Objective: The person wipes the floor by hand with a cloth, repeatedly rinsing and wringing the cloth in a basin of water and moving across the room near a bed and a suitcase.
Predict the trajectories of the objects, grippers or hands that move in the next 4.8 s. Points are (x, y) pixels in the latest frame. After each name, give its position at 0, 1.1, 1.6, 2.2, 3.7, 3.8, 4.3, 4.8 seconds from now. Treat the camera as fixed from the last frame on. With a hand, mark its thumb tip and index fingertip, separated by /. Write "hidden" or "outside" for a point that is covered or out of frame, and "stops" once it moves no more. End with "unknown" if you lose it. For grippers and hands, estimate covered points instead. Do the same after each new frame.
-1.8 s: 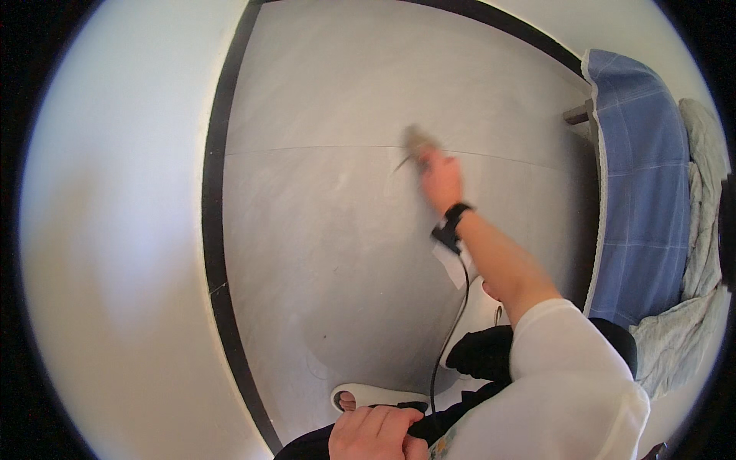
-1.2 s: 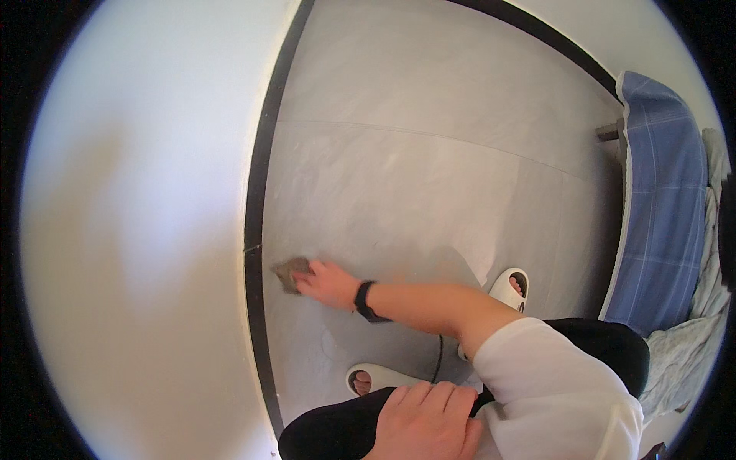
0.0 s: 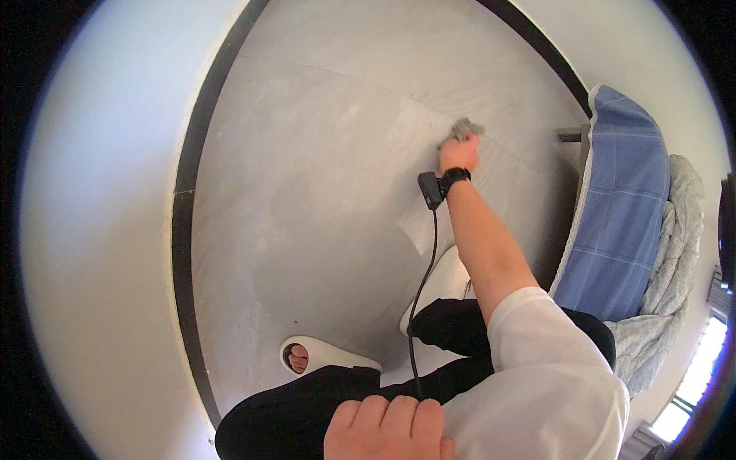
gray-brown cleaning cloth: (465, 131) (357, 141) (307, 238) (288, 268) (377, 224) (369, 224) (305, 269) (277, 277)
left hand: (432, 434)/(426, 428) (440, 398)/(435, 386) (434, 397)/(426, 384) (439, 413)/(425, 393) outside outside outside outside
right hand: (448, 142)/(456, 135) (368, 169)/(368, 158) (322, 248)/(316, 233) (316, 275)/(295, 264) (373, 253)/(372, 227) (364, 252)/(362, 231) (322, 290)/(320, 280) (293, 300)/(290, 288)

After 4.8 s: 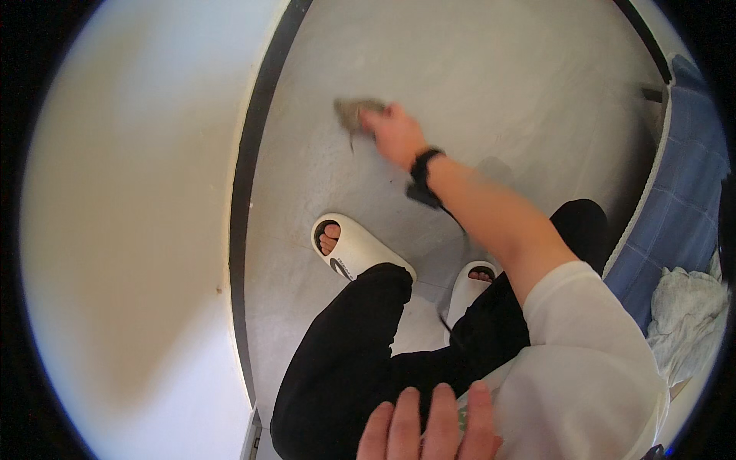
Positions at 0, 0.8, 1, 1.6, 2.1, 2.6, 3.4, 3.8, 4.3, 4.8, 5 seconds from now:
gray-brown cleaning cloth: (358, 115) (310, 192) (293, 94) (268, 157) (317, 81) (357, 45) (524, 122) (540, 118) (523, 121) (579, 128) (475, 57)
left hand: (487, 426)/(483, 377) (416, 429)/(375, 369) (414, 436)/(374, 378) (421, 432)/(369, 375) (459, 420)/(426, 365) (477, 432)/(445, 382) (520, 422)/(520, 362) (504, 416)/(501, 354) (489, 402)/(485, 337) (507, 393)/(509, 329) (513, 383)/(514, 321)
right hand: (367, 140)/(366, 132) (319, 187)/(326, 173) (293, 124)/(297, 116) (278, 154)/(282, 147) (325, 94)/(328, 95) (374, 62)/(364, 48) (513, 143)/(517, 132) (536, 143)/(536, 130) (528, 150)/(527, 135) (576, 132)/(567, 135) (480, 69)/(478, 72)

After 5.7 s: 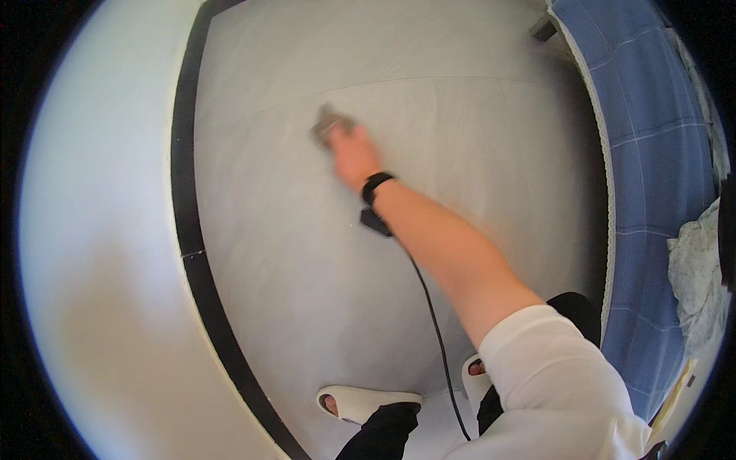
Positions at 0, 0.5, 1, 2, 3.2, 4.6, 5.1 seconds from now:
gray-brown cleaning cloth: (331, 125) (332, 288) (349, 308) (364, 290) (331, 368) (313, 338) (413, 257)
right hand: (342, 144)/(342, 132) (352, 282)/(340, 265) (374, 307)/(359, 292) (379, 312)/(366, 294) (348, 372)/(341, 363) (340, 346)/(316, 341) (426, 277)/(416, 260)

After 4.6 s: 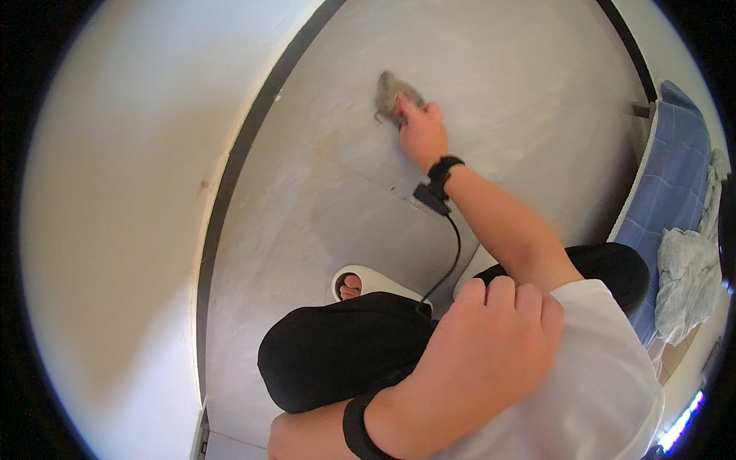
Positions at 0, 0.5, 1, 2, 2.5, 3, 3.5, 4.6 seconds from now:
gray-brown cleaning cloth: (397, 98) (512, 116) (500, 137) (437, 152) (394, 108) (354, 90) (356, 77) (319, 123)
left hand: (520, 329)/(519, 317) (523, 331)/(520, 327) (542, 339)/(535, 339) (549, 339)/(542, 329) (545, 349)/(539, 341) (540, 362)/(529, 362) (542, 352)/(530, 352) (533, 340)/(521, 336)
right hand: (412, 126)/(397, 103) (508, 137)/(510, 120) (487, 164)/(486, 144) (443, 176)/(434, 164) (405, 127)/(395, 113) (374, 115)/(360, 98) (362, 104)/(352, 88) (332, 130)/(324, 119)

